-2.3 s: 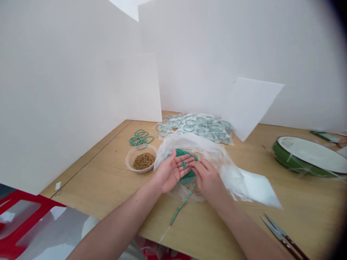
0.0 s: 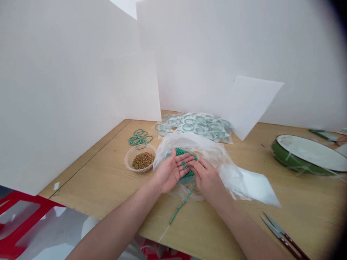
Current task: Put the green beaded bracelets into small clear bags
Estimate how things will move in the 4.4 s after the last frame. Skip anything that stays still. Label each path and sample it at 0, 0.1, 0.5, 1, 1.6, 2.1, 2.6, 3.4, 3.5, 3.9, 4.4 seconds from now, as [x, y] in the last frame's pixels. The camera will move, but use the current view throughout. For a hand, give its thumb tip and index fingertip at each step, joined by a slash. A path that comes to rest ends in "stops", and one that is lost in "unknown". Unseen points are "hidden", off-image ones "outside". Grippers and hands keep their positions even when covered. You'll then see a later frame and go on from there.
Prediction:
green bead strand on white cord: [183, 202] [183, 202] [184, 202] [183, 202] [183, 203] [179, 205] [179, 205] [197, 202] [199, 204] [209, 186] [191, 209]
left hand: [175, 150]/[190, 155] [176, 149]/[191, 155] [177, 150]/[192, 156] [177, 151]/[191, 157] [189, 159]/[188, 159] [191, 161]/[189, 163] [191, 161]/[191, 165] [175, 147]/[172, 149] [175, 147]/[172, 149] [172, 147]/[169, 150] [163, 181]/[163, 187]
right hand: [194, 168]/[187, 166] [194, 168]/[187, 165] [195, 168]/[186, 163] [193, 168]/[185, 164] [195, 165]/[187, 160] [192, 165]/[191, 158] [190, 164]/[188, 169] [188, 166]/[186, 171] [188, 167]/[186, 172] [196, 178]/[192, 177] [209, 211]/[210, 222]

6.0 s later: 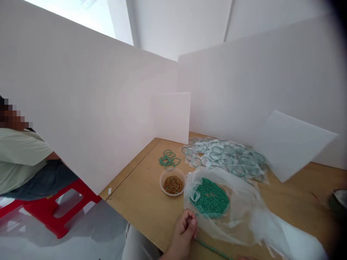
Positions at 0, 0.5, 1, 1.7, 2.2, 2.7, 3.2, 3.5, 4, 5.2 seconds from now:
green bead strand on white cord: [211, 248] [220, 251] [221, 256] outside outside outside outside outside outside outside
thread snips with dark red handles: outside outside outside outside outside outside outside outside outside [230, 247]
left hand: [195, 219]/[195, 225] [197, 221]/[196, 229] [205, 230]/[204, 234] [210, 229]/[209, 230] [211, 232]/[208, 239] [213, 235]/[213, 238] [213, 236]/[217, 240] [212, 235]/[217, 239] [213, 235]/[216, 242] [212, 235]/[217, 237]

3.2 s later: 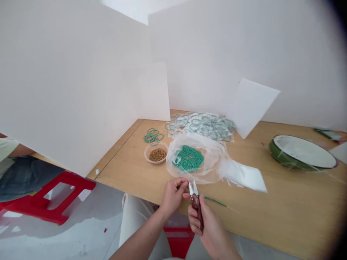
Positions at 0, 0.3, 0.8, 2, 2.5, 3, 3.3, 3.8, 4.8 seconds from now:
green bead strand on white cord: [208, 199] [207, 197] [207, 197] [222, 203] [221, 202] [206, 197] [207, 197] [206, 197] hidden
thread snips with dark red handles: [197, 204] [194, 204] [194, 203] [200, 185] [200, 183] [245, 193] [251, 196] stops
left hand: [189, 182]/[192, 185] [188, 182]/[192, 184] [188, 182]/[191, 186] [188, 182]/[192, 183] [186, 182]/[188, 179] [188, 183]/[188, 186] [185, 181]/[186, 180] stops
right hand: [198, 194]/[187, 198] [195, 195]/[189, 202] [194, 194]/[189, 201] [191, 185]/[192, 185] [191, 181]/[192, 185] [241, 192]/[241, 192] [248, 195]/[247, 194] [247, 198]/[246, 190] [183, 181]/[182, 184]

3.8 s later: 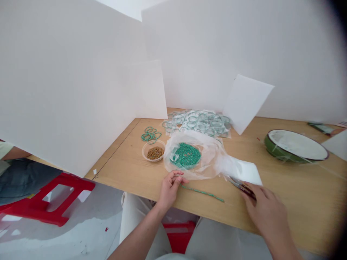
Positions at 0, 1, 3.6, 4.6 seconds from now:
green bead strand on white cord: [203, 192] hidden [203, 192] [195, 188]
right hand: [243, 192]/[243, 185] [181, 177]/[180, 180] [227, 199]/[225, 195] [212, 187]/[211, 193]

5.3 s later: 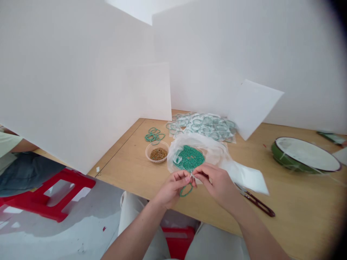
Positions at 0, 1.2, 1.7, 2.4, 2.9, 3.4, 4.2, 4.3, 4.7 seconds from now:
green bead strand on white cord: [186, 192] [185, 183] [186, 182] [186, 183] [188, 182] [188, 184] [177, 184] [179, 184] [185, 182]
left hand: [191, 177]/[192, 183] [186, 175]/[186, 180] [186, 176]/[186, 179] [187, 175]/[186, 177] [189, 177]/[188, 182] [190, 178]/[187, 184] [190, 180]/[190, 179] [188, 179]/[189, 180] [186, 175]/[185, 179]
right hand: [198, 173]/[195, 177] [195, 170]/[194, 177] [189, 173]/[193, 173] [190, 179]/[190, 179] [193, 171]/[192, 174] [191, 180]/[189, 182] [190, 176]/[189, 184] [190, 175]/[190, 184] [191, 180]/[193, 181]

